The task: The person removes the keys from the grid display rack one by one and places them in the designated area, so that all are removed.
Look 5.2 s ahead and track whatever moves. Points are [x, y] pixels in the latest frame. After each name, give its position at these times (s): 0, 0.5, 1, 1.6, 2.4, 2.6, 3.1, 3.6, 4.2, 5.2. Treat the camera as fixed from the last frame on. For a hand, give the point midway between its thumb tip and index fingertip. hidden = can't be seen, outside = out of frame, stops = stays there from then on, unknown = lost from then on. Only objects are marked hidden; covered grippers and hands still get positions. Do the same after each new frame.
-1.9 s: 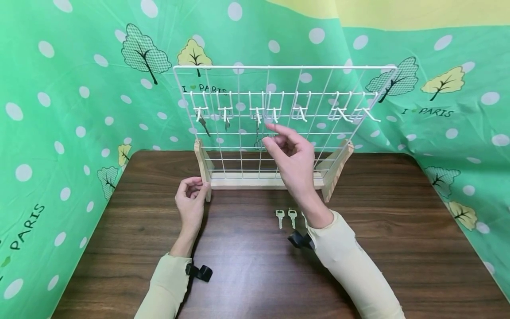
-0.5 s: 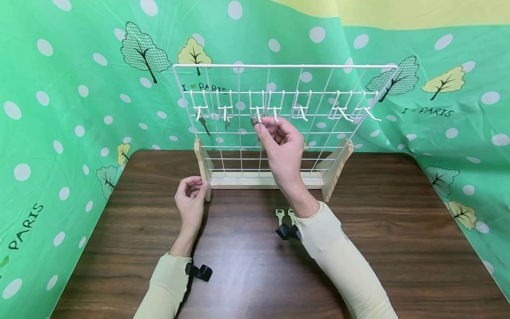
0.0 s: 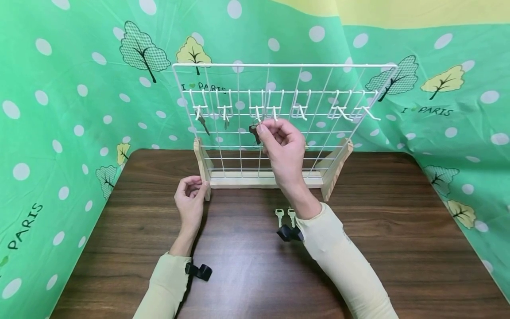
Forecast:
silver key: [254, 133] [255, 136] [257, 138] [259, 147] [264, 163] [267, 168] [268, 181] [271, 193] [269, 202] [268, 210]
right hand: [267, 127] [268, 129] [272, 131] [272, 140] [279, 157] [280, 162] [281, 175] [284, 189] [282, 199] [280, 205]

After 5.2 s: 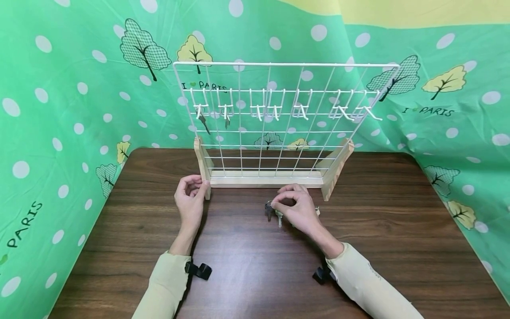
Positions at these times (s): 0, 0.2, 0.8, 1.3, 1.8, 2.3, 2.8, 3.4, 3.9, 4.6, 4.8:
silver key: [269, 209] [268, 210] [264, 221] [267, 220] [271, 223] [270, 223] [270, 223] [270, 224] [268, 216] stops
right hand: [280, 205] [279, 206] [277, 218] [280, 218] [282, 218] [284, 217] [282, 217] [274, 222] [274, 218] stops

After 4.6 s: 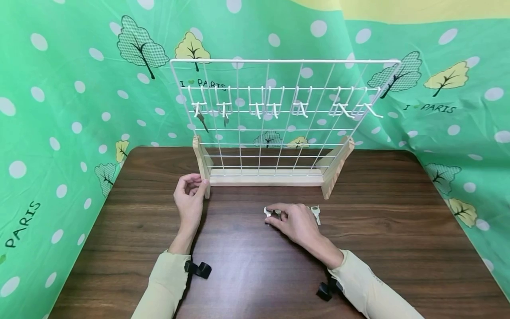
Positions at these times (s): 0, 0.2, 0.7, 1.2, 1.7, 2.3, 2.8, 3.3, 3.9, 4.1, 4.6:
right hand: [273, 216] [273, 215] [274, 213] [274, 211] [271, 202] [263, 181] [259, 162] [249, 142] [238, 123] [235, 122] [232, 118]

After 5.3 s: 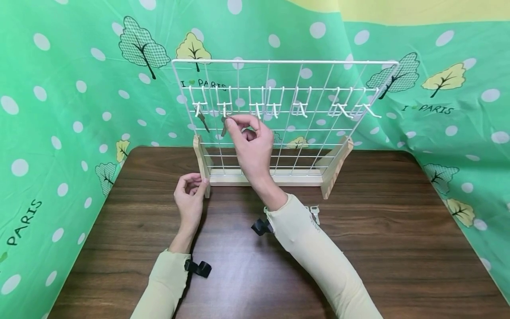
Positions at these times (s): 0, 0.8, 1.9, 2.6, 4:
silver key: [226, 126] [224, 129] [228, 131] [234, 143] [252, 181]
right hand: [234, 120] [232, 119] [234, 125] [241, 139] [261, 179]

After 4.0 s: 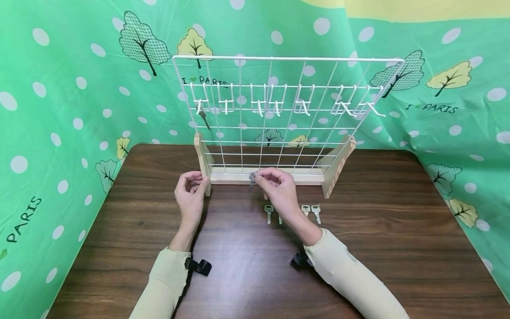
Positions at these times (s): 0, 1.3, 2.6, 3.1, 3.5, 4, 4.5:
silver key: [253, 180] [256, 201] [259, 210] stops
right hand: [262, 178] [267, 198] [270, 206] stops

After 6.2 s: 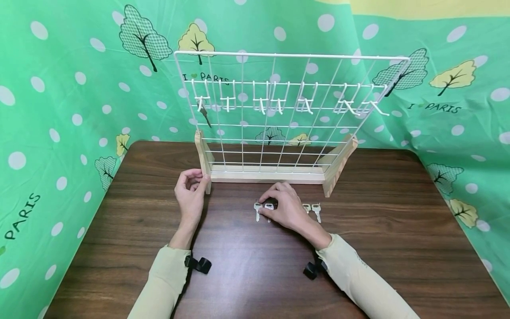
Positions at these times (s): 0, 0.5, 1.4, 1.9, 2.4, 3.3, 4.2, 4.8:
right hand: [267, 208] [267, 204] [256, 176] [247, 159] [236, 139] [213, 123] [209, 118] [210, 114]

